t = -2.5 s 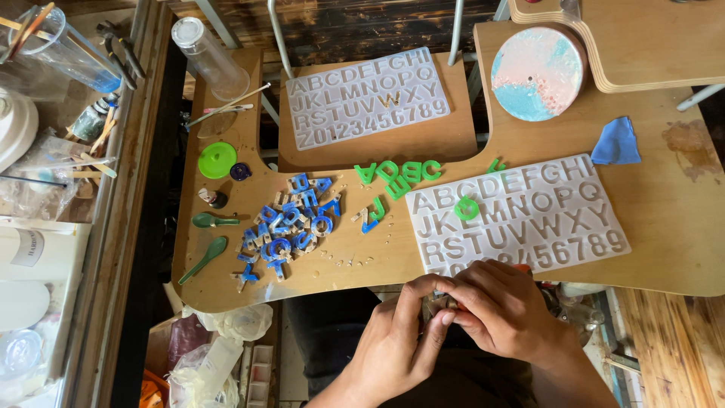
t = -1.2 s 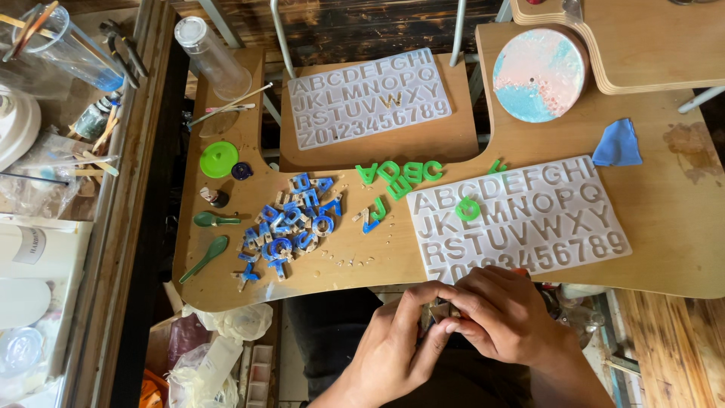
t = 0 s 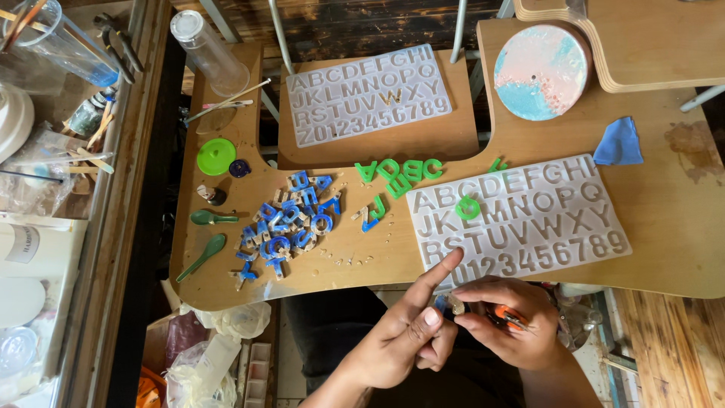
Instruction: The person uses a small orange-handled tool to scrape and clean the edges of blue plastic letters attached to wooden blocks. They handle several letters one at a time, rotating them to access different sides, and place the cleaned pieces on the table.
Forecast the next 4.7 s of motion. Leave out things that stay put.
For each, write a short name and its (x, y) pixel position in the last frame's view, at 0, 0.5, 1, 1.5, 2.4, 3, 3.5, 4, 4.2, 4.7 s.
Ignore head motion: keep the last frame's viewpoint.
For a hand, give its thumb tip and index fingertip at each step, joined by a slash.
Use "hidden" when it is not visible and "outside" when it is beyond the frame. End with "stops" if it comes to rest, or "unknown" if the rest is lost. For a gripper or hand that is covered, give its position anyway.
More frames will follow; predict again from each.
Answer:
orange utility knife: (506, 316) (519, 314) (521, 314) (518, 321) (521, 311) (516, 311) (513, 318) (508, 310) (479, 317) (491, 298)
left hand: (434, 317)/(454, 254) (455, 328)/(452, 288) (454, 323)/(435, 304) (458, 316)/(451, 286) (449, 319)/(448, 289) (447, 314)/(451, 302) (451, 315)/(445, 289) (455, 317)/(447, 300) (451, 315)/(455, 293) (459, 327)/(455, 298)
right hand: (462, 314)/(461, 293) (472, 308)/(479, 292) (471, 303)/(482, 293) (464, 310)/(478, 300) (475, 308)/(481, 297) (473, 303)/(468, 295) (463, 308)/(466, 299) (464, 310)/(477, 298) (482, 332)/(462, 297) (469, 328)/(449, 286)

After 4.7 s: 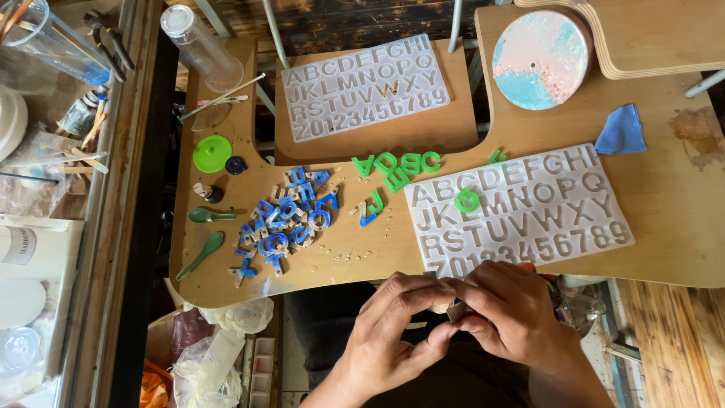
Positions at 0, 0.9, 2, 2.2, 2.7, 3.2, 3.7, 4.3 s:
orange utility knife: (487, 295) (489, 295) (490, 300) (489, 300) (508, 311) (514, 304) (523, 303) (498, 277)
narrow blue and wood letter: (442, 307) (440, 309) (443, 317) (441, 319) (444, 296) (450, 288) (453, 290) (449, 277)
left hand: (453, 325)/(448, 296) (450, 329)/(448, 294) (455, 337)/(453, 304) (450, 332)/(452, 309) (437, 309)/(442, 279) (439, 299)/(441, 267) (442, 302)/(431, 290) (445, 295)/(439, 283)
right hand: (464, 325)/(445, 282) (464, 332)/(444, 285) (469, 338)/(448, 290) (466, 335)/(446, 291) (450, 323)/(463, 278) (471, 295)/(469, 280) (476, 293)/(473, 281) (460, 275)/(454, 263)

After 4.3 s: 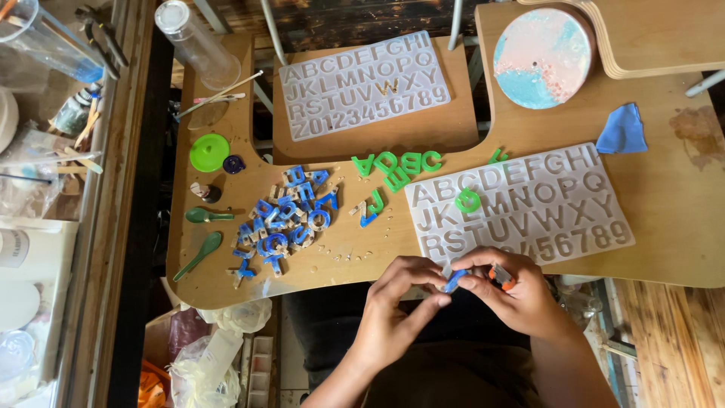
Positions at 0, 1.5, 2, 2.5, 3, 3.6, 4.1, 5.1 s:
orange utility knife: (502, 280) (489, 245) (467, 258) (508, 282) (516, 291) (514, 290) (502, 292) (528, 292)
narrow blue and wood letter: (453, 280) (423, 218) stops
blue and wood letter O: (319, 219) (310, 219) (423, 256) (464, 279) (485, 288) (479, 296) (464, 285) (476, 297)
left hand: (450, 300)/(443, 287) (325, 230)/(306, 208) (430, 264)/(414, 242) (452, 280)/(445, 267) (462, 281)/(453, 275) (461, 290)/(461, 283) (448, 286)/(443, 271) (464, 321)/(461, 274)
right hand: (464, 278)/(457, 265) (481, 246)/(487, 228) (444, 266)/(440, 248) (471, 283)/(473, 278) (483, 286)/(485, 282) (478, 289)/(477, 288) (473, 285)/(474, 273) (489, 291)/(486, 297)

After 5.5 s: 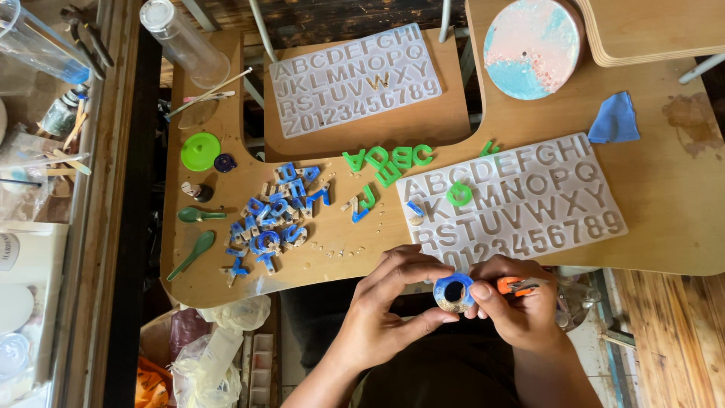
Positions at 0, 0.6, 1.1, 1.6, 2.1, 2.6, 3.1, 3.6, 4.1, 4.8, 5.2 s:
orange utility knife: (514, 287) (515, 290) (515, 287) (515, 296) (504, 282) (466, 293) (470, 296) (476, 304) (471, 315) (471, 310) (472, 307)
blue and wood letter O: (454, 292) (454, 295) (455, 293) (452, 291) (447, 277) (434, 273) (432, 286) (438, 297) (432, 305) stops
left hand: (454, 318)/(448, 274) (457, 319)/(448, 279) (454, 316)/(455, 302) (449, 310)/(446, 303) (450, 301)/(443, 286) (429, 298)/(431, 256) (436, 309)/(435, 266) (434, 302)/(438, 274) (433, 306)/(431, 279) (433, 300)/(436, 285) (434, 297)/(438, 283)
right hand: (474, 284)/(472, 292) (476, 287)/(472, 293) (475, 284)/(468, 290) (473, 298)/(463, 297) (471, 282)/(464, 285) (463, 307)/(451, 270) (462, 309)/(452, 266) (477, 323)/(455, 274) (472, 332)/(451, 283) (471, 327)/(450, 280) (473, 324)/(452, 278)

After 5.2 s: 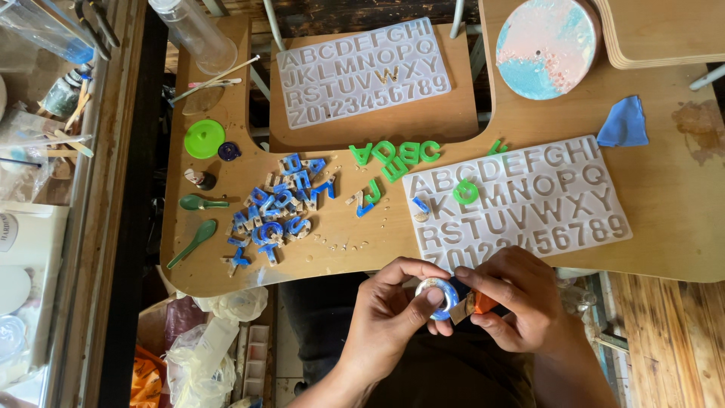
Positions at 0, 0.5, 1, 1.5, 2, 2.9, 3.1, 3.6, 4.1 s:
orange utility knife: (480, 303) (479, 300) (477, 274) (472, 304) (470, 294) (470, 296) (468, 291) stops
left hand: (442, 291)/(446, 278) (444, 299)/(434, 271) (443, 297)/(435, 283) (438, 295)/(434, 282) (440, 304)/(432, 290) (435, 289)/(429, 272) (438, 291)/(434, 276) (439, 293)/(438, 278) (441, 304)/(429, 285)
right hand: (480, 320)/(460, 272) (479, 314)/(458, 270) (477, 287)/(451, 250) (470, 323)/(458, 285) (469, 313)/(457, 280) (466, 322)/(455, 278) (466, 313)/(451, 272) (466, 312)/(450, 269) (469, 307)/(449, 270)

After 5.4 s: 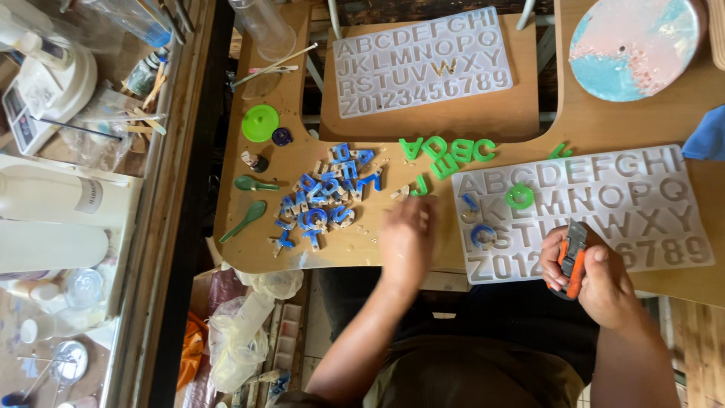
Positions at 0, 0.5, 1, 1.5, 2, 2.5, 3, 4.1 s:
orange utility knife: (571, 262) (562, 266) (579, 300) (584, 317) (601, 314) (570, 296) (540, 313) (537, 313)
blue and wood letter Y: (372, 179) (392, 182) (517, 290) (524, 308) (543, 315) (517, 284) (524, 293) (522, 294)
left hand: (430, 203)/(428, 214) (399, 194)/(393, 177) (513, 327)/(496, 271) (508, 311)/(512, 294) (510, 322)/(514, 312) (510, 312)/(497, 264) (517, 329)/(501, 273) (515, 331)/(495, 276)
right hand: (596, 247)/(552, 262) (557, 273)/(531, 258) (532, 293)/(526, 274) (536, 307)/(524, 286) (546, 307)/(521, 284) (566, 298)/(540, 284) (538, 330)/(513, 284) (531, 322)/(505, 283)

